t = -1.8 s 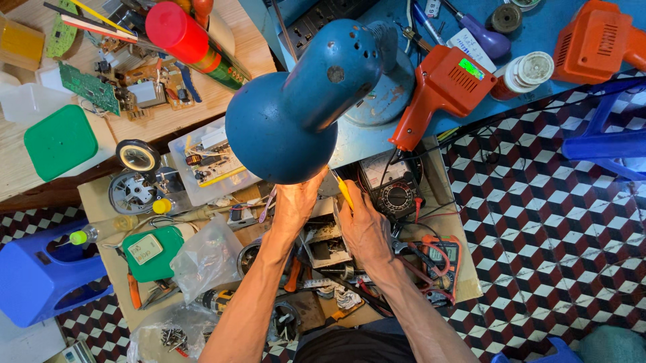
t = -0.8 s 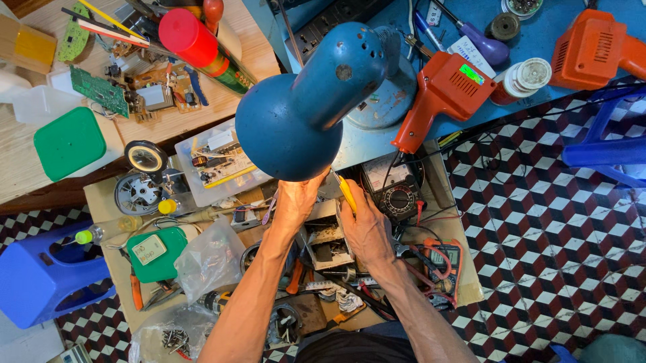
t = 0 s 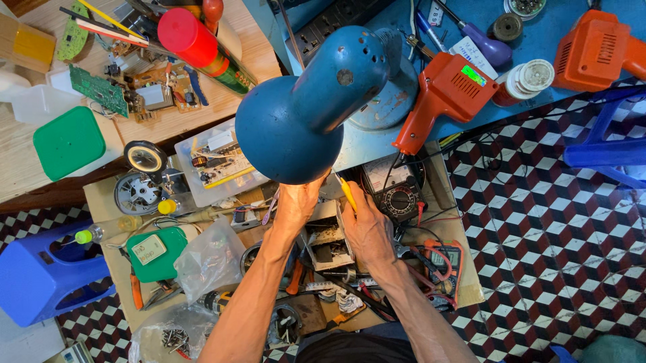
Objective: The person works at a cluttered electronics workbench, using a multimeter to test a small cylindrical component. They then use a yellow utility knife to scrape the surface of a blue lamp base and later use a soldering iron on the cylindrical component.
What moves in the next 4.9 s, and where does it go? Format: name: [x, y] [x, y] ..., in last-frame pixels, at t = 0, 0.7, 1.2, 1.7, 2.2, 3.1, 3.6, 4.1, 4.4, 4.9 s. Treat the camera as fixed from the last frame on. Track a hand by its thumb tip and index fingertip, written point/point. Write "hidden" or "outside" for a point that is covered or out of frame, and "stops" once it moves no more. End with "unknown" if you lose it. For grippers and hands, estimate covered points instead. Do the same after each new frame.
yellow utility knife: [348, 195] [349, 194] [343, 185] [345, 186] [348, 189] [350, 182] [351, 226] [352, 231] [356, 230] [356, 197]
small cylindrical metal component: hidden hidden hidden hidden hidden [291, 198] [288, 207] [289, 212] [298, 200] hidden
left hand: [324, 165]/[322, 149] [323, 167]/[322, 151] [323, 163]/[323, 150] [327, 165]/[323, 154] [324, 166]/[322, 156] [292, 209]/[288, 193] [290, 219]/[282, 204] [293, 220]/[283, 210] [299, 210]/[293, 199] [324, 174]/[324, 167]
right hand: [347, 206]/[350, 182] [348, 206]/[349, 184] [345, 199]/[348, 176] [346, 199]/[351, 175] [351, 203]/[354, 180] [351, 193]/[352, 170] [337, 237]/[345, 213] [339, 244]/[345, 223] [341, 240]/[349, 216] [347, 204]/[355, 180]

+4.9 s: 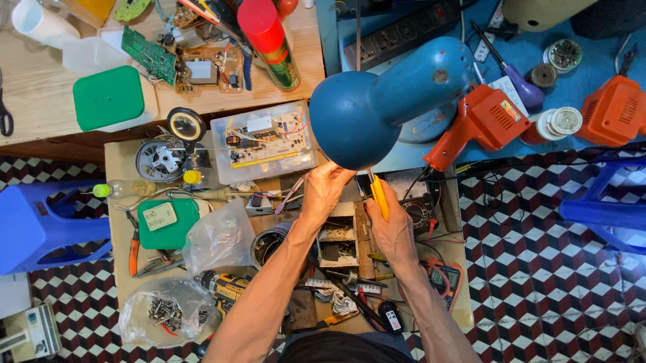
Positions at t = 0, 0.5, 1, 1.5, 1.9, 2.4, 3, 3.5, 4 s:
left hand: [353, 168]/[353, 163] [359, 166]/[349, 159] [359, 164]/[352, 155] [360, 162]/[359, 151] [361, 164]/[358, 155] [359, 164]/[356, 155] [360, 165]/[358, 155] [362, 160]/[362, 154] [363, 159]/[361, 154]

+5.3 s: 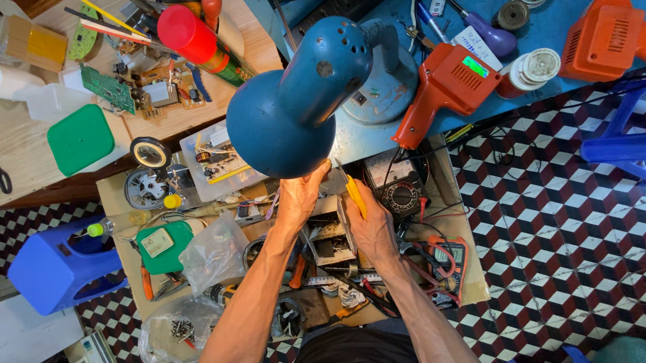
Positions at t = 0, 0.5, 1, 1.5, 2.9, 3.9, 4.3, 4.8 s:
yellow utility knife: [355, 195] [349, 192] [349, 191] [355, 194] [373, 256] [352, 190] stops
small cylindrical metal component: hidden [328, 161] [329, 162] hidden [288, 203] hidden hidden hidden
left hand: [326, 165]/[321, 153] [325, 166]/[321, 154] [326, 166]/[324, 160] [329, 172]/[323, 158] [275, 211]/[290, 198] [325, 173]/[324, 165] [328, 168]/[320, 150] [328, 168]/[318, 148]
right hand: [349, 199]/[352, 178] [345, 199]/[348, 178] [346, 198]/[348, 178] [351, 201]/[354, 177] [371, 250]/[365, 230] [354, 197]/[354, 180] stops

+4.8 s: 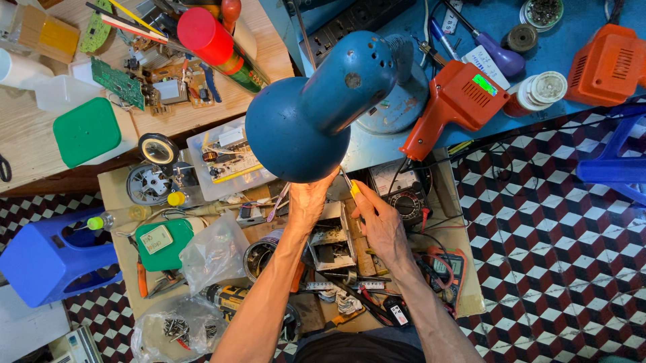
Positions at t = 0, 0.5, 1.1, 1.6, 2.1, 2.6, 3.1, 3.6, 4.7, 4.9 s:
yellow utility knife: [355, 191] [356, 191] [357, 193] [356, 189] [352, 188] [349, 185] [352, 184] [353, 188] [371, 180] [377, 185]
left hand: [335, 168]/[326, 148] [335, 167]/[328, 148] [336, 168]/[327, 147] [337, 167]/[327, 145] [338, 165]/[331, 153] [337, 166]/[331, 156] [337, 166]/[331, 155] [340, 166]/[333, 152] [300, 189]/[303, 184] [299, 192]/[306, 187]
right hand: [360, 196]/[357, 181] [359, 196]/[357, 182] [360, 198]/[357, 185] [358, 197]/[357, 181] [355, 194]/[354, 178] [351, 190]/[351, 172] [354, 192]/[355, 175] [357, 197]/[357, 180] [363, 202]/[365, 182] [368, 212]/[364, 197]

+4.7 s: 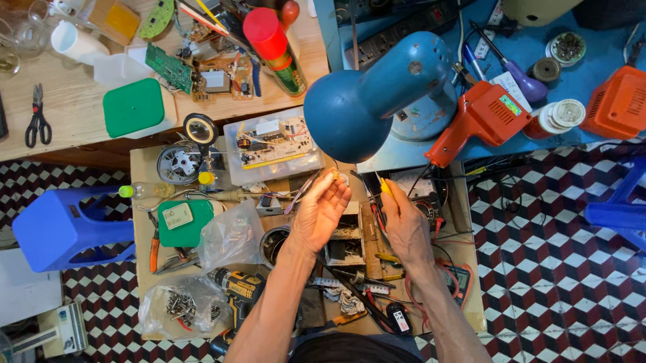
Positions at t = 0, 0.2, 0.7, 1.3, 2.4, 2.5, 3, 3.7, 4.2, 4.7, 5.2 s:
yellow utility knife: [386, 189] [388, 196] [381, 203] [377, 218] [392, 265] stops
small cylindrical metal component: [335, 174] [335, 177] [345, 181] [354, 201] [343, 285] [335, 295] [334, 308] [432, 322] [415, 320] [322, 293] hidden
thin metal rod: hidden hidden hidden hidden hidden hidden hidden [367, 264] [363, 269] [307, 282] [314, 267]
left hand: [327, 178]/[330, 174] [327, 180]/[333, 176] [335, 189]/[341, 180] [342, 206]/[350, 200] [342, 288]/[353, 286] [333, 295]/[347, 293] [330, 321]/[341, 322] [374, 254]/[359, 256] [356, 264]/[358, 263] [302, 297]/[316, 265] [308, 286]/[315, 254]
right hand: [386, 195]/[388, 179] [390, 205]/[385, 194] [375, 217]/[377, 194] [364, 227]/[368, 205] [339, 305]/[339, 288] [333, 312]/[331, 299] [335, 314]/[342, 308] [443, 330]/[436, 321] [430, 329]/[424, 325] [327, 297]/[332, 313] [328, 285]/[320, 278]

